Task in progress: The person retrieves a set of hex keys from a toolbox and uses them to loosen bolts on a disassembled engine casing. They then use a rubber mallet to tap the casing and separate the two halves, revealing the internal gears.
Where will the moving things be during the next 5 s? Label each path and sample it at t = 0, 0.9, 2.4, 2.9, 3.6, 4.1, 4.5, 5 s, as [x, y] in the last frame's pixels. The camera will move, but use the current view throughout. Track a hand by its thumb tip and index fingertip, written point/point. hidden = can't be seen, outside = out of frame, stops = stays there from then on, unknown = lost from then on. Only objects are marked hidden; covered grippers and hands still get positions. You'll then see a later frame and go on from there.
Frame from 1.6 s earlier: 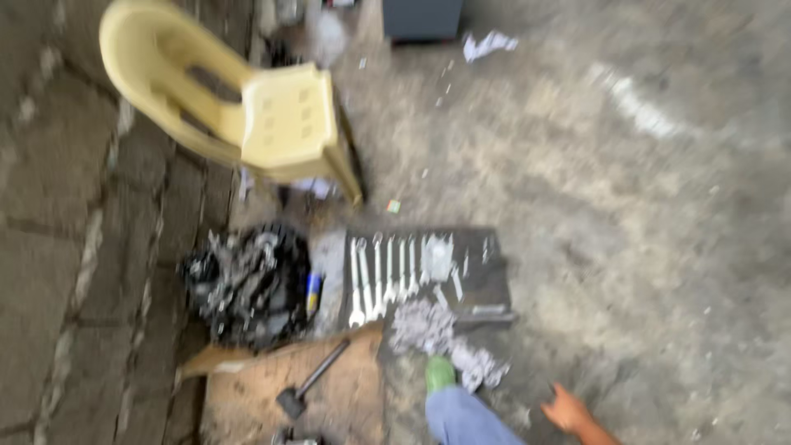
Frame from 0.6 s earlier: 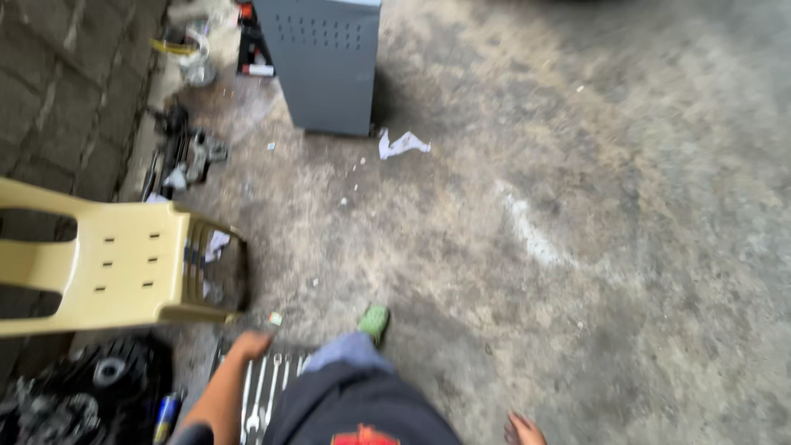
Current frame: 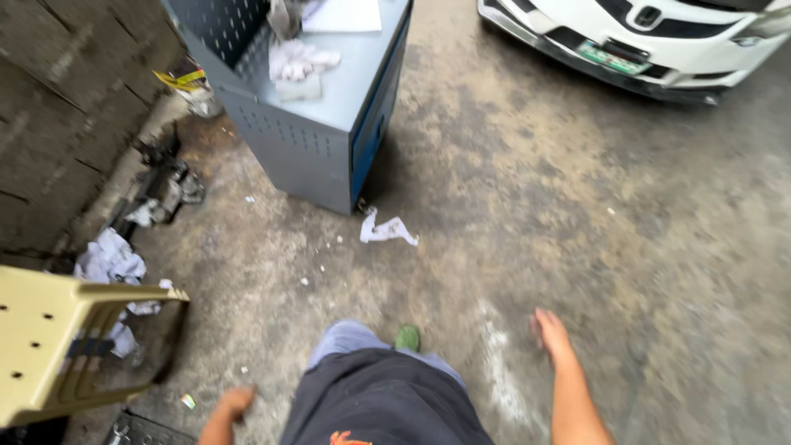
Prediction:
blue-fronted toolbox drawer: [374, 124] [367, 86] [388, 113] [400, 118] [401, 113] [394, 110] [386, 106] [374, 113]
hex key sets in yellow and black holders: hidden hidden [397, 44] [397, 44] [404, 48] [400, 65] [383, 54] [423, 160]
left hand: [269, 360]/[255, 381] [332, 281]/[334, 295] [395, 237]/[395, 247] [393, 181]/[384, 185] [395, 146]/[377, 138] [381, 145]/[376, 145] [351, 152]/[345, 160] [388, 251]/[386, 248]
right hand: [534, 304]/[525, 303] [374, 47]/[348, 75] [409, 84]/[391, 118] [432, 99]/[417, 131] [434, 91]/[419, 126] [426, 88]/[410, 123] [406, 78]/[391, 116] [368, 75]/[345, 92]

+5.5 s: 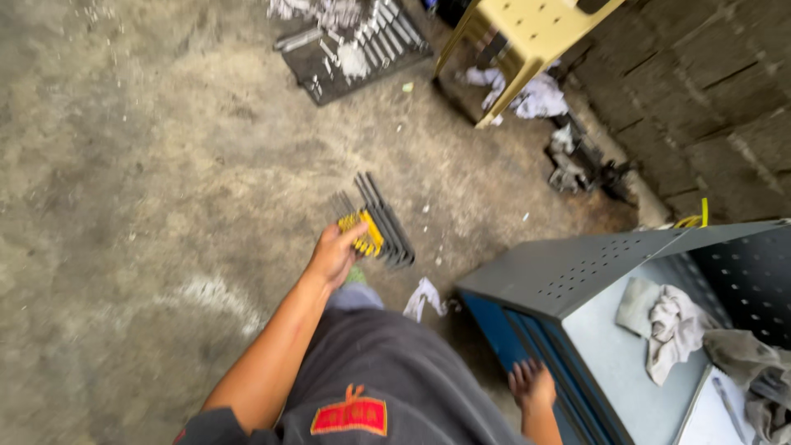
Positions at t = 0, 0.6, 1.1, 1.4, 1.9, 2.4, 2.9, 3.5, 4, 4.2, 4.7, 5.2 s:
hex key sets in yellow and black holders: [373, 230] outside outside outside outside outside outside outside outside outside outside outside
left hand: [362, 224]/[371, 222] [268, 79]/[286, 77] outside outside outside outside outside outside outside outside outside outside
right hand: [548, 351]/[532, 348] [340, 65]/[332, 74] outside outside outside outside outside outside outside outside outside outside

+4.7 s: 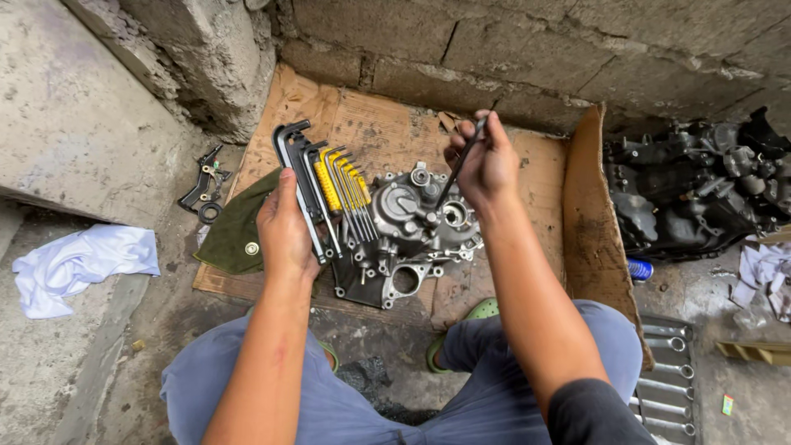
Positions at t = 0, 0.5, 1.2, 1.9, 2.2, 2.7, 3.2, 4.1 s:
hex key sets in yellow and black holders: [325, 192] [329, 199] [349, 194] [378, 207] [387, 214] [409, 232] [428, 223] [417, 187]
large black hex key: [461, 161] [443, 156] [443, 141] [386, 213] [390, 220] hidden hidden hidden
left hand: [288, 174]/[313, 179] [288, 180]/[311, 184] [307, 178]/[329, 180] [367, 209]/[381, 201] [378, 208]/[387, 204] [397, 222]/[401, 220] [419, 237]/[405, 216] [412, 235]/[395, 206]
right hand: [494, 114]/[479, 120] [463, 118]/[443, 137] [455, 114]/[443, 127] [362, 185]/[379, 180] [374, 188]/[383, 177] [414, 186]/[409, 186] [436, 182]/[430, 183] [415, 155]/[411, 157]

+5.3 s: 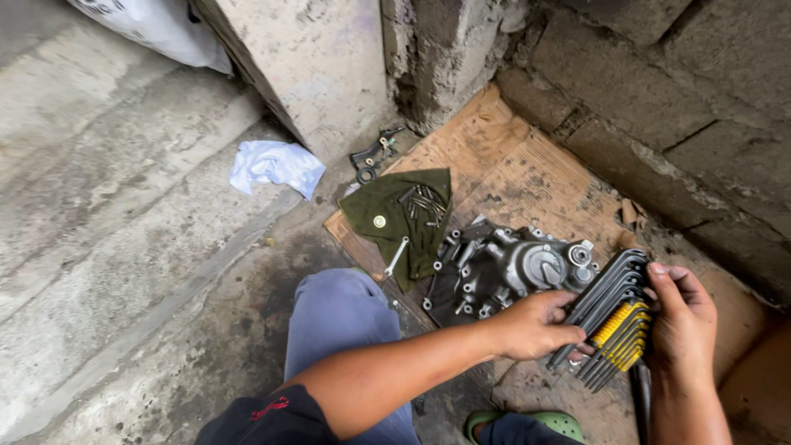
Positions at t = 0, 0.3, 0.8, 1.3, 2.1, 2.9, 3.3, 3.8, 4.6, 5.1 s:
hex key sets in yellow and black holders: [608, 321] [592, 309] [572, 313] [580, 315] [506, 249] [510, 250] [510, 249] [514, 247] [516, 248] [522, 247]
long black hex key: hidden hidden hidden hidden [606, 256] [613, 259] [611, 248] [662, 245] [629, 253] [621, 234]
left hand: [580, 332]/[595, 309] [561, 320]/[570, 300] [569, 321]/[562, 311] [573, 319]/[565, 309] [508, 249]/[500, 245] [510, 251]/[503, 247] [510, 251]/[503, 245] [514, 250]/[507, 245] [517, 251]/[511, 243] [524, 247]/[519, 239]
right hand: [655, 267]/[653, 271] [629, 260]/[628, 263] [601, 270]/[628, 279] [620, 275]/[638, 275] [596, 258]/[602, 258] [603, 259]/[602, 258] [615, 252]/[605, 247] [687, 215]/[654, 222] [658, 230]/[618, 241] [667, 211]/[629, 219]

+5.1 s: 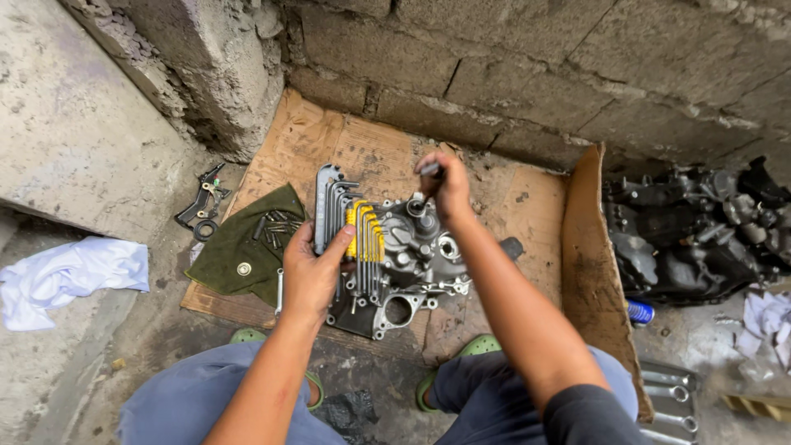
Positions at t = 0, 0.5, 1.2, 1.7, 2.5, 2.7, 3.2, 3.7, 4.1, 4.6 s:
hex key sets in yellow and black holders: [350, 231] [401, 255] [422, 274] [396, 289] [397, 269] [406, 270] [421, 281] [437, 287] stops
long black hex key: [426, 182] [490, 232] [488, 238] [498, 240] [508, 235] [463, 249] [420, 269] [429, 274] hidden hidden
left hand: [350, 230]/[346, 225] [390, 249]/[393, 241] [401, 272]/[413, 255] [383, 273]/[401, 288] [380, 262]/[387, 249] [388, 269]/[393, 260] [412, 279]/[413, 270] [423, 286]/[425, 276] [411, 279]/[421, 271] [414, 278]/[423, 269]
right hand: [445, 150]/[426, 167] [509, 194]/[491, 169] [510, 204]/[523, 178] [531, 201]/[539, 178] [543, 193]/[549, 174] [487, 212]/[492, 192] [435, 242]/[433, 217] [459, 229]/[461, 220] [455, 231]/[454, 225] [451, 241]/[452, 234]

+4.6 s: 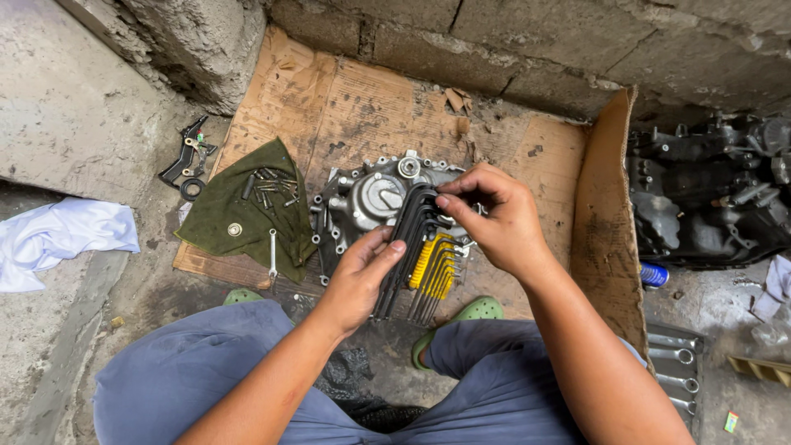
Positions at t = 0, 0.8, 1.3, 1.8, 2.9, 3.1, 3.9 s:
hex key sets in yellow and black holders: [420, 255] [419, 253] [434, 241] [433, 256] [370, 265] [355, 260] [466, 190]
left hand: [400, 245]/[412, 234] [397, 245]/[412, 241] [397, 248]/[417, 248] [416, 273]/[420, 259] [364, 251]/[379, 262] [352, 234]/[367, 241] [395, 349]/[473, 236]
right hand: [442, 204]/[444, 195] [448, 185]/[435, 182] [466, 172]/[454, 169] [448, 184]/[448, 190] [509, 158]/[494, 160] [517, 154]/[501, 157] [459, 270]/[537, 151]

